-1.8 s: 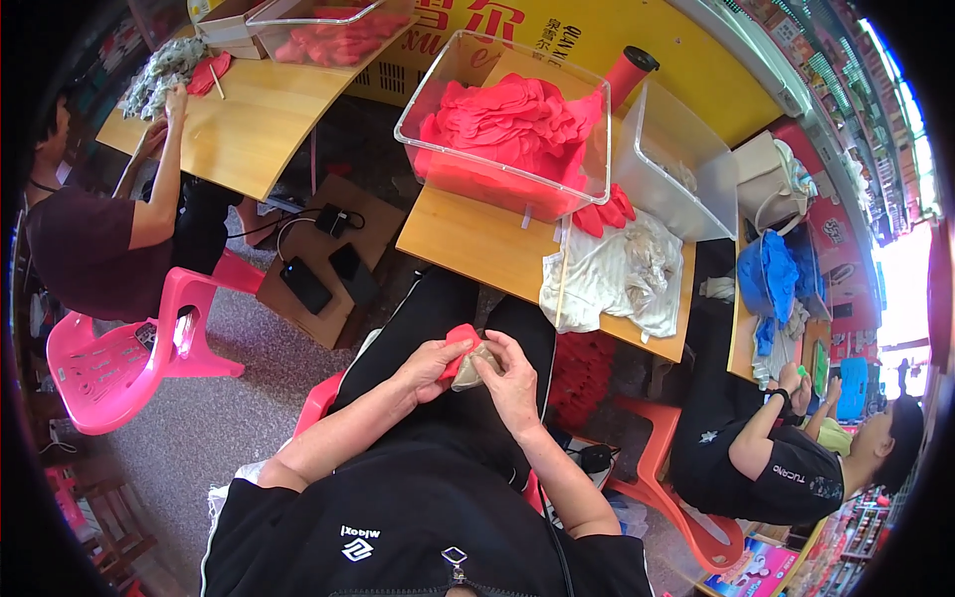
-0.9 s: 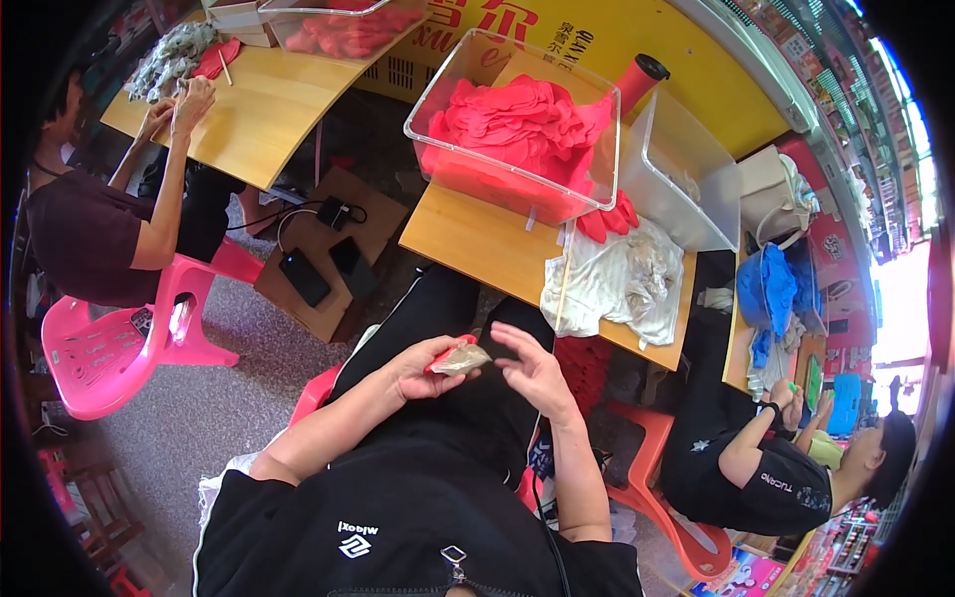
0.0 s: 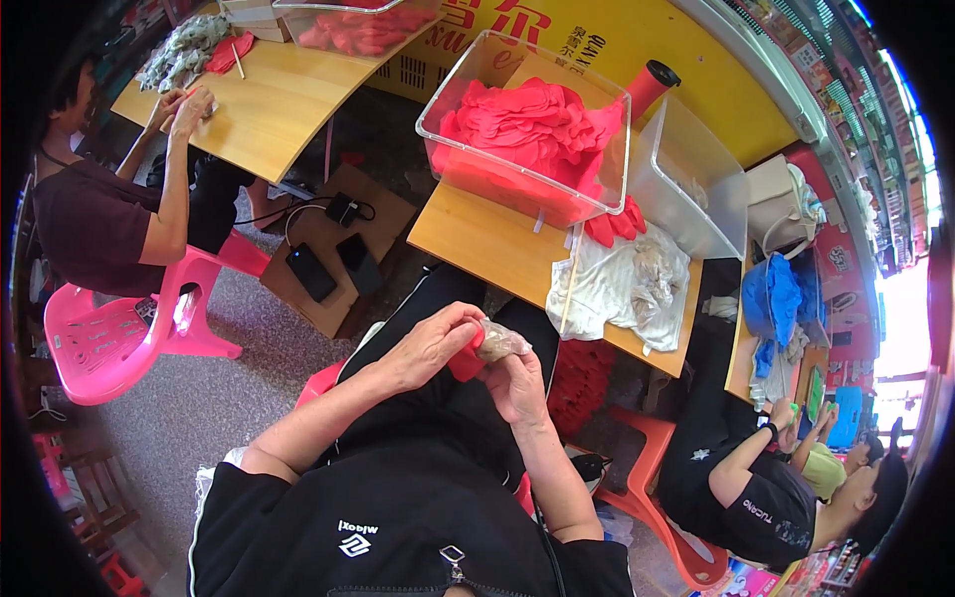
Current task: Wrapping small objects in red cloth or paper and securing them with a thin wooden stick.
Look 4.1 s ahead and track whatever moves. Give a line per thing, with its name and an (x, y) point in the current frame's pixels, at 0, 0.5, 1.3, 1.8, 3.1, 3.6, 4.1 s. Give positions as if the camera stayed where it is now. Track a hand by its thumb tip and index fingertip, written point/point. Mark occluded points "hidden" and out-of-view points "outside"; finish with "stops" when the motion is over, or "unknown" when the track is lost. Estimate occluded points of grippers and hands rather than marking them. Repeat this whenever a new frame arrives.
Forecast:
small red fabric cover: (467, 360) (461, 342) (465, 346) (467, 347) (477, 339) (472, 342) (472, 330)
right hand: (499, 347)/(493, 332) (494, 339)/(498, 322) (483, 346)/(496, 325) (495, 346)/(495, 334) (491, 344)/(490, 340) (478, 349)/(491, 320) (487, 334)/(490, 334)

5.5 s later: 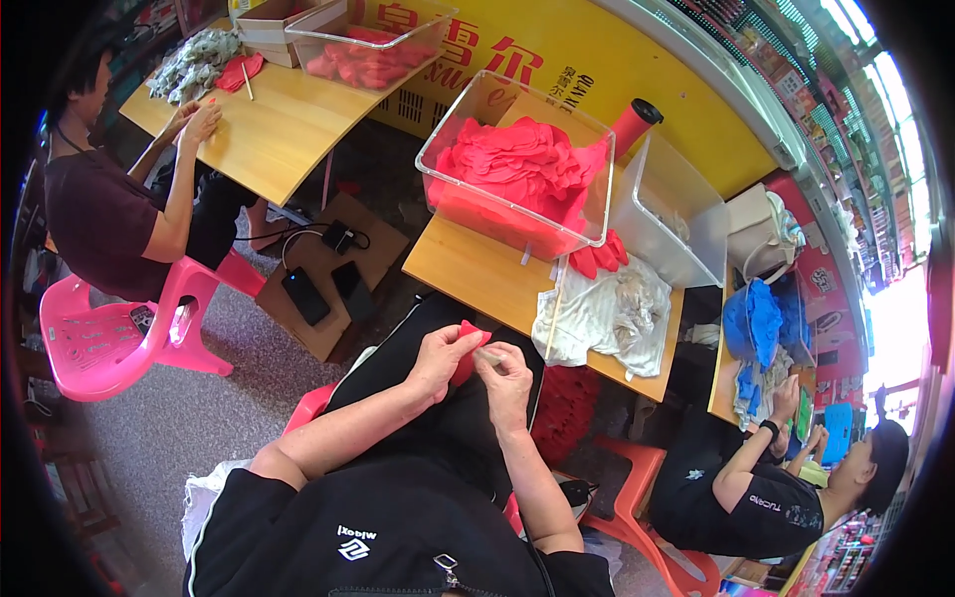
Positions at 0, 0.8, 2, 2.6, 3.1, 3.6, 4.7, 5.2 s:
small red fabric cover: (467, 349) (474, 348) (463, 341) (488, 280) (475, 301) (474, 325) (499, 279) (489, 299)
small beige filling packet: (486, 360) (492, 357) hidden hidden (492, 304) (490, 318) hidden hidden
left hand: (479, 333)/(483, 337) (476, 333)/(488, 334) (466, 332)/(475, 328) (427, 321)/(448, 320) (460, 300)/(462, 275) (464, 302)/(478, 302) (433, 306)/(447, 309) (459, 313)/(467, 308)
right hand: (479, 357)/(484, 349) (491, 349)/(492, 347) (468, 363)/(475, 342) (504, 288)/(505, 273) (494, 319)/(488, 297) (492, 344)/(491, 324) (518, 287)/(520, 274) (496, 313)/(503, 304)

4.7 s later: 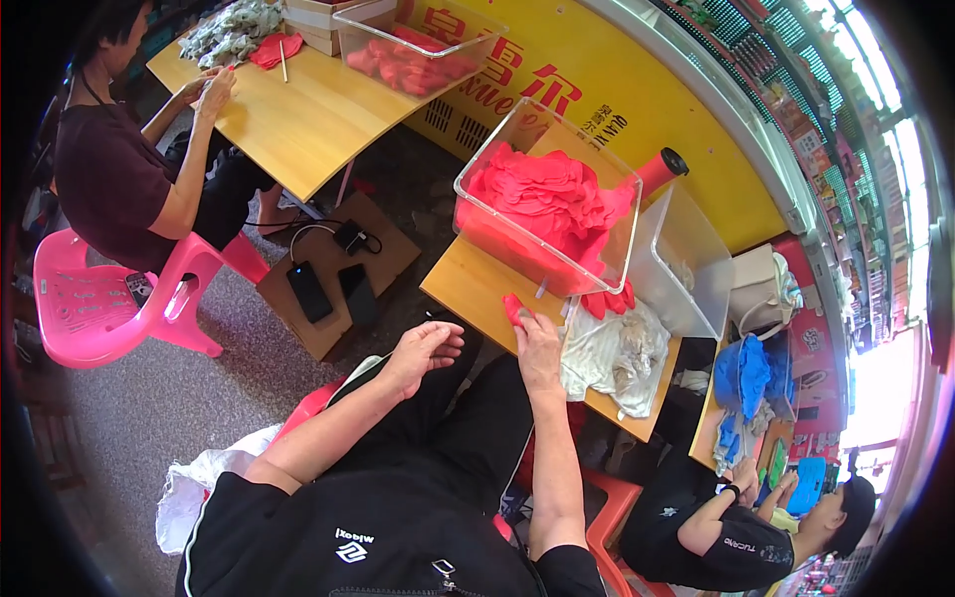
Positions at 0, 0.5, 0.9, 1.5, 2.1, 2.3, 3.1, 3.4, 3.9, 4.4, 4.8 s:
small red fabric cover: (513, 310) (502, 329) (477, 352) (474, 361) (511, 318) (511, 319) (474, 371) (464, 390) (465, 388) (523, 320) (483, 360)
small beige filling packet: hidden hidden hidden (494, 362) (527, 311) (526, 313) hidden hidden (478, 397) (540, 311) (500, 346)
left hand: (445, 328)/(458, 333) (472, 339)/(479, 335) (475, 351)/(480, 340) (472, 352)/(476, 352) (444, 344)/(455, 347) (459, 352)/(467, 355) (483, 352)/(492, 352) (488, 386)/(482, 355) (473, 374)/(477, 380) (440, 344)/(453, 354) (483, 351)/(486, 339)
right hand: (531, 320)/(535, 308) (507, 343)/(514, 335) (483, 375)/(494, 358) (482, 370)/(491, 357) (520, 322)/(524, 313) (525, 323)/(530, 315) (478, 383)/(486, 376) (485, 375)/(480, 360) (479, 395)/(480, 371) (531, 323)/(523, 326) (495, 368)/(492, 360)

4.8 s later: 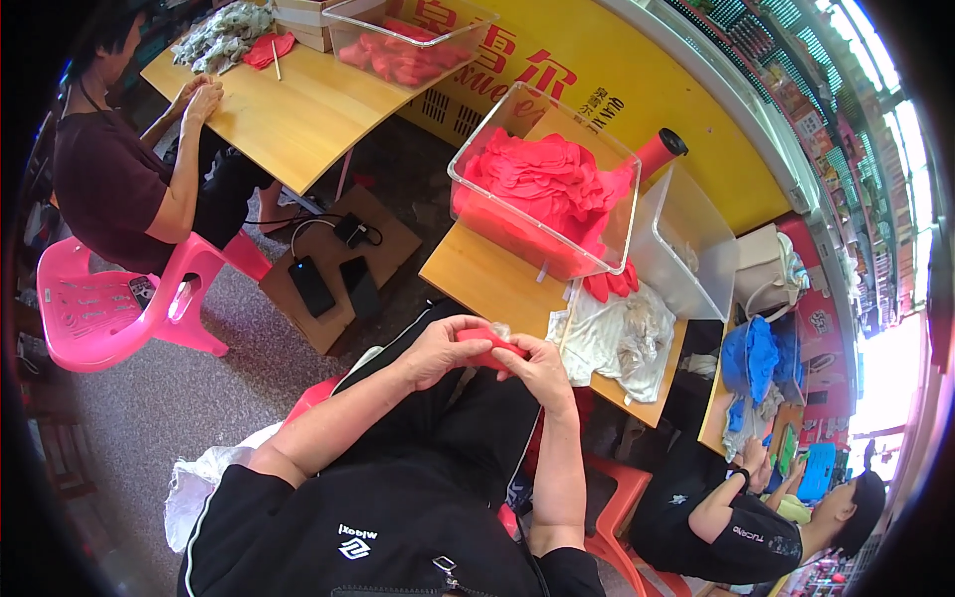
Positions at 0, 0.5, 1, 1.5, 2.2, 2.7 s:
small red fabric cover: (485, 346) (483, 355) (487, 376) (487, 367) (477, 365) (473, 363)
left hand: (484, 336)/(487, 325) (478, 340)/(485, 323) (477, 391)/(463, 385) (481, 368)/(482, 368) (475, 371)/(486, 357) (472, 364)/(483, 341)
right hand: (497, 353)/(494, 346) (511, 364)/(513, 347) (503, 376)/(505, 352) (495, 368)/(493, 348) (489, 379)/(493, 367) (486, 386)/(496, 368)

